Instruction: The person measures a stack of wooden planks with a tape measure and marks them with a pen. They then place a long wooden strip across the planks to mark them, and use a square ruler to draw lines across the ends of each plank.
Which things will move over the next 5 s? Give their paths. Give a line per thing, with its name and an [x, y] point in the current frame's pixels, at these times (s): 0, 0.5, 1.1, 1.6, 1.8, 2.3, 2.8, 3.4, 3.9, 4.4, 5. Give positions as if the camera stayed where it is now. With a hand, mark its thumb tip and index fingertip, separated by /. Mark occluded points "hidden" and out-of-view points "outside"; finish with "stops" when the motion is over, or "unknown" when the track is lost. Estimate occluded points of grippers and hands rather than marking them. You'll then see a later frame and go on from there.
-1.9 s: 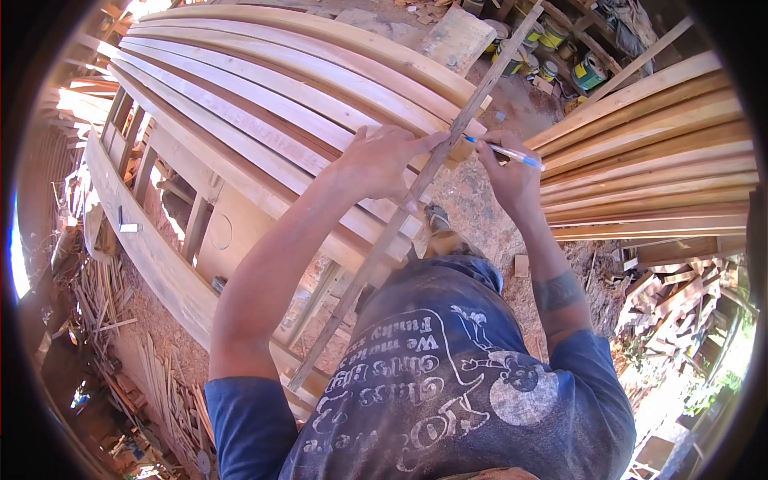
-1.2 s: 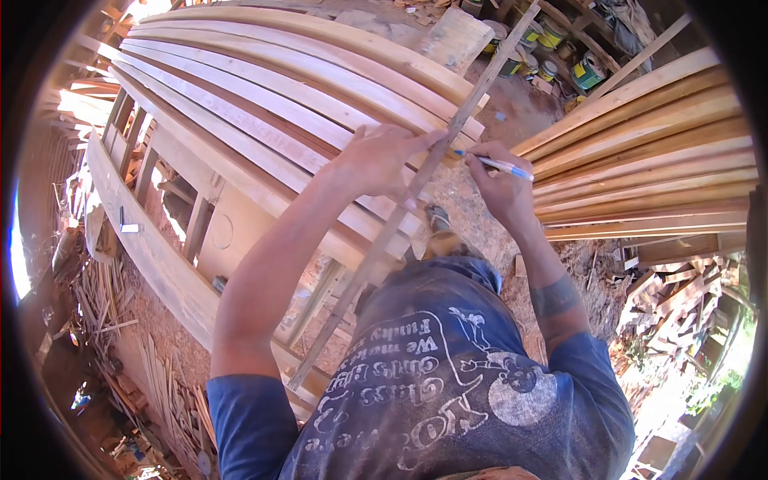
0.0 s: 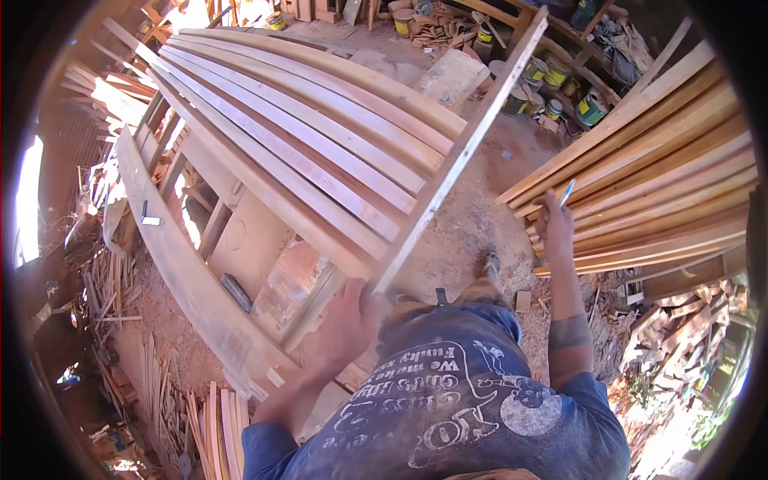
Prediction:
blue and white pen: [565, 194] [610, 92] [606, 56] [616, 56] [580, 63] hidden hidden [290, 281] [223, 349] [262, 344] [381, 230]
long thin wooden strip: [458, 156] [585, 110] [633, 40] [621, 27] [552, 113] stops
left hand: [378, 296]/[368, 286] [526, 269]/[519, 251] [471, 253]/[460, 248] [459, 257]/[453, 258] [470, 242]/[463, 245] [506, 255]/[500, 264] [543, 311]/[539, 312] [472, 392]/[470, 387] [343, 432]/[345, 421] [296, 416]/[289, 408] [308, 406]/[319, 407]
right hand: [555, 191]/[537, 205] [595, 84]/[588, 94] [595, 51]/[598, 62] [609, 51]/[618, 67] [573, 69]/[577, 74] [497, 128]/[491, 129] [492, 45]/[491, 49] [285, 279]/[257, 282] [241, 351]/[233, 356] [279, 357]/[274, 357] [375, 260]/[368, 258]

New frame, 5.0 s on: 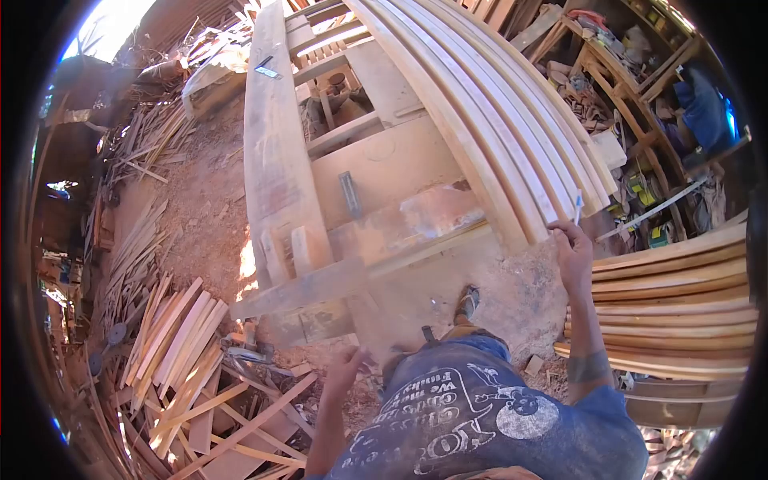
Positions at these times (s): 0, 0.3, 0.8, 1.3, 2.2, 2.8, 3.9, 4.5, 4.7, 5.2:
blue and white pen: [577, 211] [587, 175] [546, 117] [553, 122] [547, 116] [618, 277] [602, 351] [513, 354] [506, 359] [513, 364]
metal square ruler: [263, 68] [263, 68] [263, 68] [270, 64] [326, 16] [611, 274] [586, 340] [466, 358] [479, 321] [435, 365]
left hand: [363, 347]/[370, 354] [357, 240]/[361, 246] [281, 94]/[278, 103] [282, 73]/[271, 79] [324, 45]/[326, 46] [533, 271]/[527, 275] [467, 351]/[499, 327] [454, 387]/[476, 356] [452, 382]/[472, 353] [421, 353]/[432, 353]
right hand: [557, 231]/[550, 227] [571, 189]/[567, 187] [541, 131]/[542, 122] [543, 128]/[547, 128] [543, 127]/[542, 118] [620, 309]/[615, 305] [576, 365]/[563, 364] [465, 353]/[472, 349] [459, 357]/[471, 351] [481, 386]/[483, 365]

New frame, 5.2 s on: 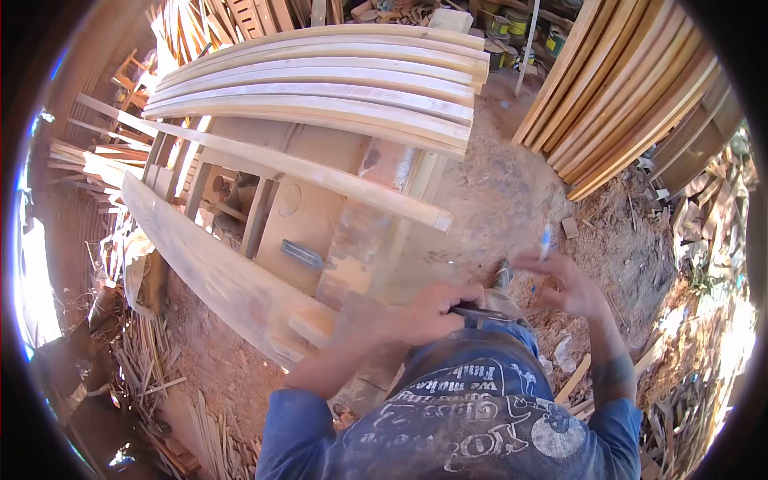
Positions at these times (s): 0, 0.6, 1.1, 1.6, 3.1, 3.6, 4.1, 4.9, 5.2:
blue and white pen: [545, 246] [486, 246] [474, 242] [486, 255] [526, 236] [518, 219] [495, 221] [476, 217] [464, 220]
metal square ruler: [480, 314] [432, 228] [426, 226] [424, 233] stops
curved wooden plank: [282, 162] [262, 160] [281, 161] [280, 163] stops
left hand: [463, 315]/[472, 307] [406, 191]/[410, 181] [412, 198]/[411, 188] [410, 201]/[408, 194] stops
right hand: [538, 289]/[524, 272] [459, 270]/[461, 276] [448, 267]/[450, 273] [461, 267]/[461, 265] [519, 237]/[518, 213] [503, 207]/[479, 209] [478, 201]/[452, 207] [443, 214]/[447, 213] [435, 214]/[445, 217]

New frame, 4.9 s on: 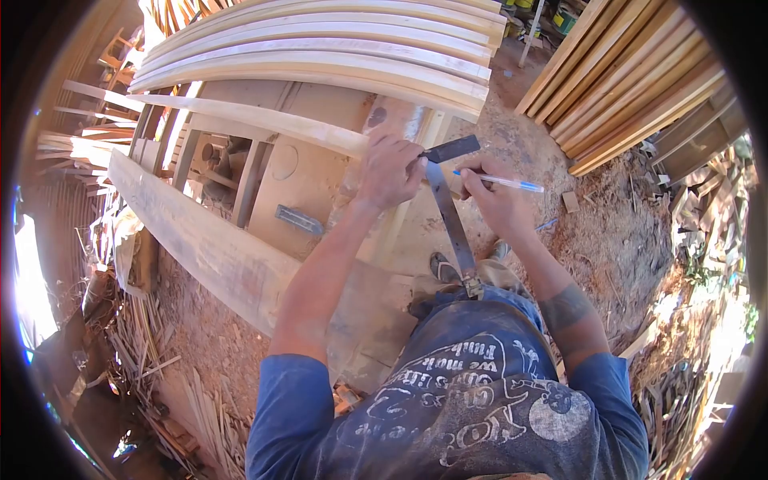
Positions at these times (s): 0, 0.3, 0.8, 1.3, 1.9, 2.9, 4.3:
blue and white pen: [499, 181] [487, 183] [479, 179] [480, 241] [519, 236] [492, 192] [463, 169]
metal square ruler: [442, 200] [443, 199] [441, 198] [442, 194] [405, 244] [461, 132] [463, 131]
curved wooden plank: [276, 121] [279, 121] [278, 121] [277, 120] [288, 119] [309, 83] [316, 86]
left hand: [423, 160]/[421, 157] [424, 162]/[420, 157] [423, 162]/[420, 156] [422, 161]/[421, 154] [389, 251]/[371, 246] [460, 128]/[470, 106] [461, 128]/[464, 109]
right hand: [464, 175]/[467, 174] [456, 175]/[466, 179] [451, 169]/[459, 172] [462, 230]/[477, 227] [489, 215]/[480, 222] [484, 179]/[487, 166] [455, 166]/[457, 147]

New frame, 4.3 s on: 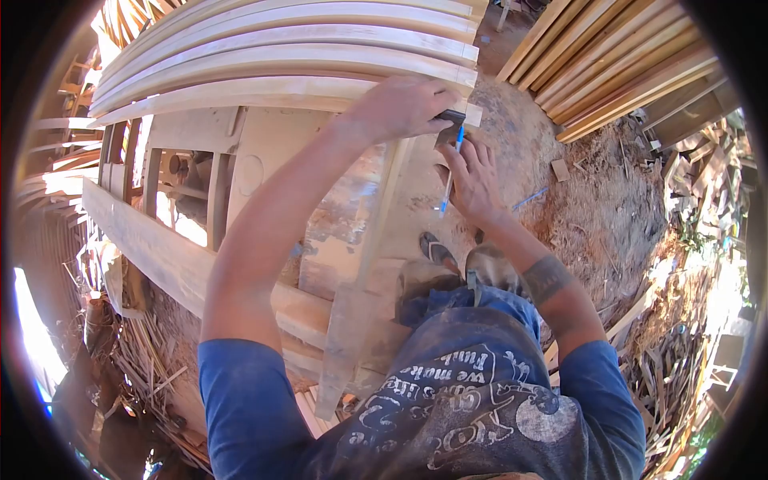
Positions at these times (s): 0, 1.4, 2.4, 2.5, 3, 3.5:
blue and white pen: [451, 170] hidden [463, 145] [447, 138] [434, 139] [466, 147]
metal square ruler: [449, 127] [364, 156] [455, 94] [452, 96] stops
curved wooden plank: [264, 94] [220, 167] [220, 150] stops
curved wooden plank: [278, 67] [278, 67] [249, 74] [250, 77] [256, 71] [257, 76]
left hand: [447, 124]/[449, 100] [262, 202]/[282, 203] [416, 112]/[419, 122] [415, 117]/[413, 123] [386, 116]/[423, 102] [380, 107]/[420, 107]
right hand: [442, 166]/[442, 145] [432, 171]/[424, 185] [440, 151]/[440, 172] [426, 141]/[432, 170] [416, 143]/[431, 169] [445, 149]/[440, 168]

